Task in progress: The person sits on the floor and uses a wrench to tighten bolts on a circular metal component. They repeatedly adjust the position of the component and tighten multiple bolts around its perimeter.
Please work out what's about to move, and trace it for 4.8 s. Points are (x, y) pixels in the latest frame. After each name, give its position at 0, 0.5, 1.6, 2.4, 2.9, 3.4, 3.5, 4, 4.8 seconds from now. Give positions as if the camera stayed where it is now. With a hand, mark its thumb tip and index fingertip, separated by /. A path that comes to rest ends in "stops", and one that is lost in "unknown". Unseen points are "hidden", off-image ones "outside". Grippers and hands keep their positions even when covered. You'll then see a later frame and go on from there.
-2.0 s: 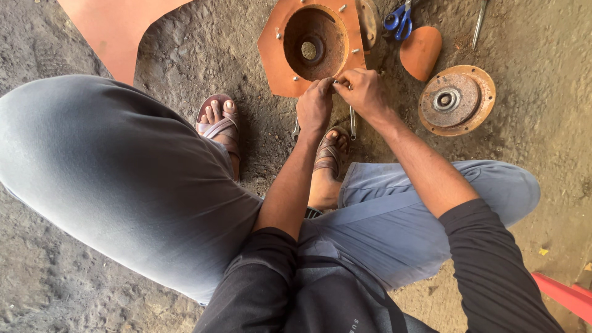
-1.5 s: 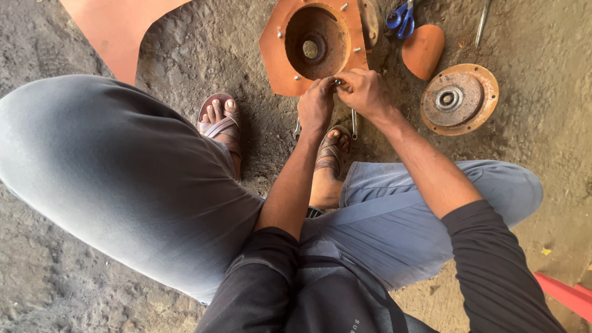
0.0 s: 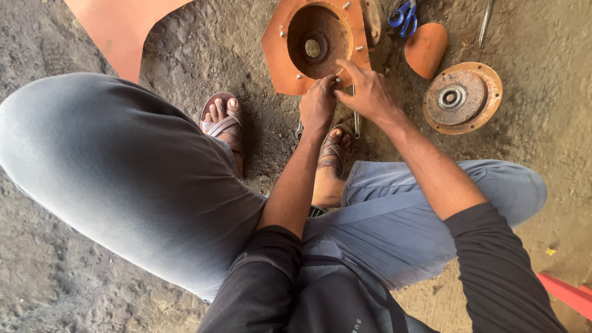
small metal nut: hidden hidden (345, 61) (338, 78) (336, 78) (338, 80) (339, 80) (339, 80) hidden
left hand: (332, 88)/(334, 76) (332, 86)/(333, 75) (312, 30)/(332, 28) (342, 83)/(335, 75) (342, 83)/(336, 75) (335, 81)/(335, 76) stops
right hand: (337, 93)/(342, 61) (338, 93)/(344, 80) (345, 62)/(346, 57) (342, 78)/(342, 73) (340, 79)/(341, 74) (340, 82)/(339, 74) (340, 83)/(340, 74) (339, 82)/(341, 75) (359, 77)/(353, 70)

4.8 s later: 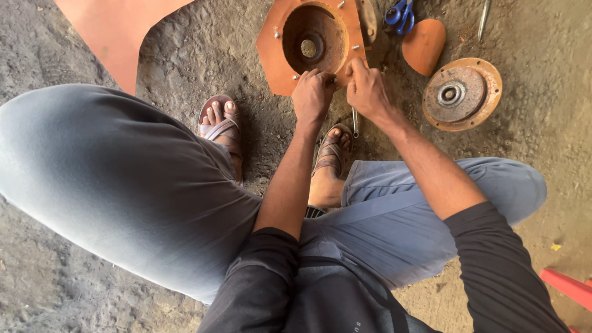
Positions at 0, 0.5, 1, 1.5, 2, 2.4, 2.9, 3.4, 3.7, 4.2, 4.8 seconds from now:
short open-ended spanner: hidden hidden hidden (323, 130) (353, 100) (329, 105) (324, 104) (325, 102) (323, 102) (311, 90) (312, 81)
left hand: (335, 84)/(333, 78) (338, 98)/(335, 83) (317, 123)/(314, 124) (334, 129)/(325, 123) (352, 98)/(357, 87) (333, 93)/(336, 93) (326, 89)/(325, 87) (329, 88)/(327, 85) (326, 89)/(325, 86) (323, 85)/(323, 83) (321, 79)/(322, 80)
right hand: (356, 77)/(349, 70) (371, 77)/(371, 73) (345, 102)/(356, 100) (340, 106)/(352, 98) (345, 96)/(347, 92) (340, 102)/(351, 94) stops

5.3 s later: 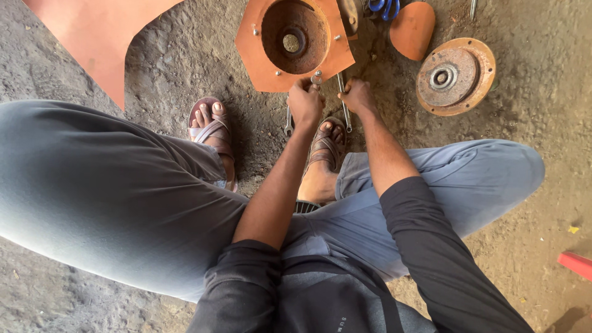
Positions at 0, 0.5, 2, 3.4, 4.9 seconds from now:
left hand: (315, 82)/(314, 81) (318, 82)/(313, 81) (320, 77)/(316, 68) (314, 70)/(309, 66) (316, 74)/(314, 70)
right hand: (332, 93)/(344, 87) (332, 93)/(344, 87) (319, 72)/(327, 67) (309, 108)/(306, 108) (313, 109)/(309, 110)

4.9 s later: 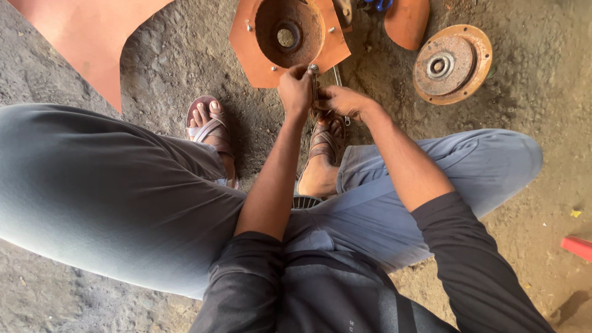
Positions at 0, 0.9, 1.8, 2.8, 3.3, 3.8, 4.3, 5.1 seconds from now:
long silver ring wrench: (339, 83) (339, 83) (336, 31) (347, 44) (347, 66) (346, 82) (342, 42) (336, 29)
left hand: (311, 68)/(310, 64) (318, 67)/(319, 68) (320, 67)/(321, 68) (320, 69)/(320, 73) (321, 80)/(318, 85) (319, 77)/(314, 85) (328, 75)/(319, 88) (313, 66)/(313, 85)
right hand: (310, 104)/(306, 105) (324, 82)/(337, 70) (328, 72)/(338, 50) (328, 68)/(345, 54) (321, 71)/(346, 67) (318, 67)/(338, 76) (327, 69)/(353, 57) (318, 65)/(336, 44)

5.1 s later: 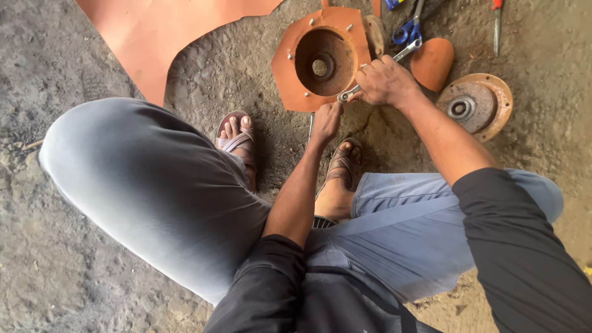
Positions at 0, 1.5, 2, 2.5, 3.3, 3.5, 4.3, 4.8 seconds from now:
long silver ring wrench: (380, 70) (369, 113) hidden hidden (390, 63) (375, 58) (377, 119) (378, 110)
left hand: (341, 96)/(339, 113) (377, 57)/(377, 38) unknown
right hand: (347, 96)/(366, 79) (350, 114)/(372, 109) (338, 98)/(351, 98) (351, 129)/(360, 114) (363, 92)/(368, 88) (353, 98)/(353, 92) (352, 102)/(358, 117) (372, 83)/(365, 102)

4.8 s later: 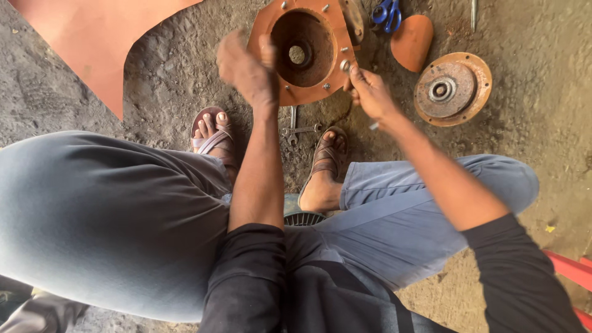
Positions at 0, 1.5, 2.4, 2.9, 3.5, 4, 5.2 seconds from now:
long silver ring wrench: (361, 95) (365, 59) (370, 61) (357, 47) (368, 79) (380, 77) (351, 41)
left hand: (268, 37)/(240, 30) (309, 77)/(300, 89) (323, 88)/(307, 84) (323, 90)/(307, 84) (320, 82)/(310, 79) (326, 85)/(310, 75) (318, 79)/(311, 77)
right hand: (353, 67)/(347, 87) (334, 85)/(351, 74) (337, 83)/(348, 80) (337, 85)/(339, 71) (340, 85)/(354, 83) (349, 74)/(371, 84) (338, 79)/(347, 59)

